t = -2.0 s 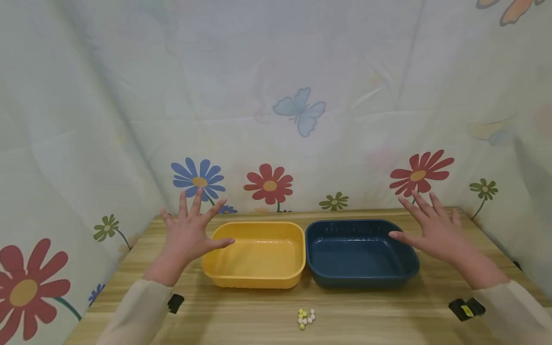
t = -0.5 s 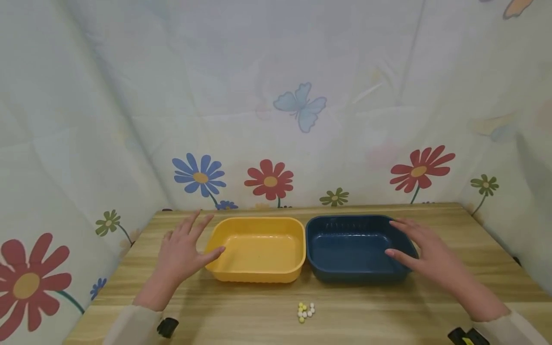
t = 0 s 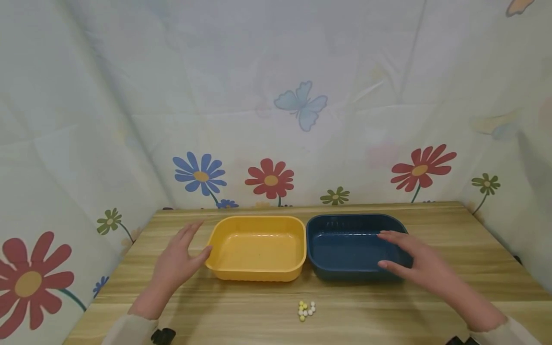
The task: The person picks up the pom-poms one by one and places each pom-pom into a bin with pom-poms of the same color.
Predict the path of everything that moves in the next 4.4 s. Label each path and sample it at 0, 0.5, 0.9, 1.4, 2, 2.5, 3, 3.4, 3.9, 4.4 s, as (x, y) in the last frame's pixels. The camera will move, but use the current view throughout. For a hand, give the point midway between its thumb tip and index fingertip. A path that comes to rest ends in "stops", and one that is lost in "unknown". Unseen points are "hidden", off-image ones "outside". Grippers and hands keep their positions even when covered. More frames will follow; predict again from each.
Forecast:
right hand: (370, 249) (357, 263) (346, 273) (329, 285) (317, 293) (309, 301) stops

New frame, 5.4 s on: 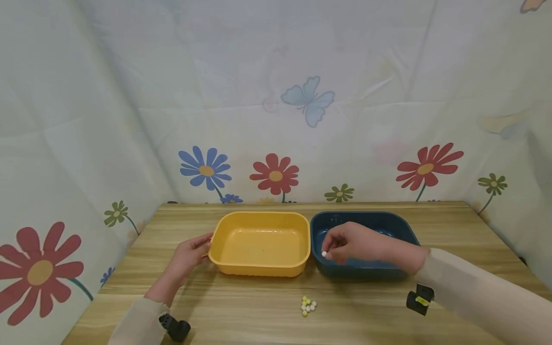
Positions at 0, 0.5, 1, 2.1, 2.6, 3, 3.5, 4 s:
white pom-pom: (324, 254) (325, 234) (330, 226) (333, 236) (333, 238) (332, 241) stops
right hand: (318, 254) (319, 235) (324, 226) (328, 234) (328, 237) (328, 240) stops

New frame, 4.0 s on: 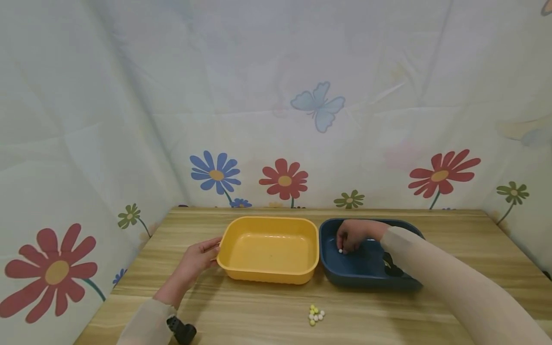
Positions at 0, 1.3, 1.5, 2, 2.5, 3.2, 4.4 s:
white pom-pom: (322, 312) (322, 312) (322, 312) (322, 312) (321, 311) (322, 308) (335, 253)
right hand: (337, 250) (331, 263) (327, 281) (319, 306) (317, 310) (316, 306) (328, 254)

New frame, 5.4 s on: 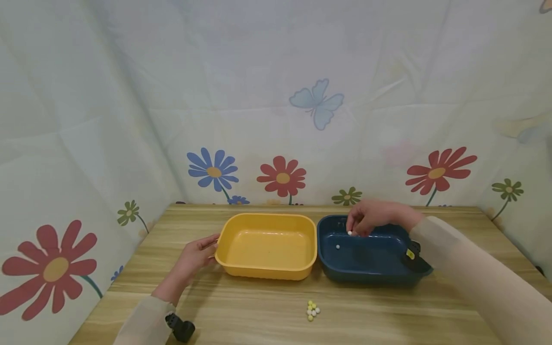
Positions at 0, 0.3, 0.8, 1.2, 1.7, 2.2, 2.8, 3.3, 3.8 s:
white pom-pom: (350, 233) (350, 235) (348, 241) (348, 243) (347, 247) stops
right hand: (344, 232) (345, 234) (344, 240) (343, 242) (342, 246) (342, 247) (342, 248) (344, 243) (343, 229)

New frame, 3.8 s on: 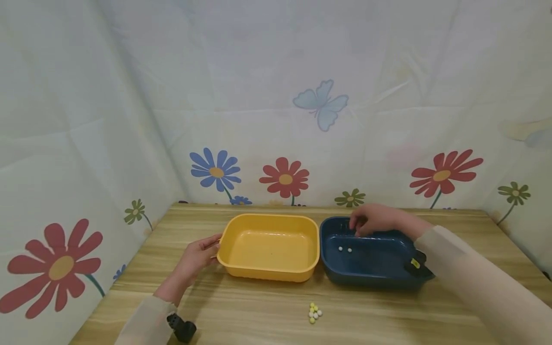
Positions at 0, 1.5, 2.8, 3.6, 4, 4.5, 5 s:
white pom-pom: (319, 312) (319, 312) (320, 312) (328, 299) (338, 271) (352, 242) (360, 237)
right hand: (346, 231) (323, 300) (313, 310) (323, 298) (331, 271) (345, 242) (354, 238)

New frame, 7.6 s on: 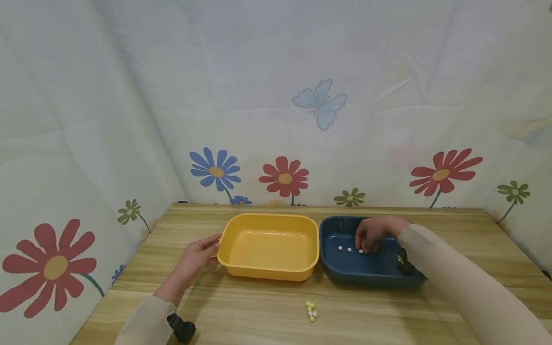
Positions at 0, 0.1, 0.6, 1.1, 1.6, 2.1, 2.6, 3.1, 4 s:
yellow pom-pom: (312, 319) (312, 319) (312, 319) (312, 319) (312, 319) (312, 319) (312, 319) (312, 322) (301, 298)
right hand: (355, 250) (355, 249) (350, 230) (334, 253) (319, 292) (311, 313) (308, 319) (308, 319) (298, 295)

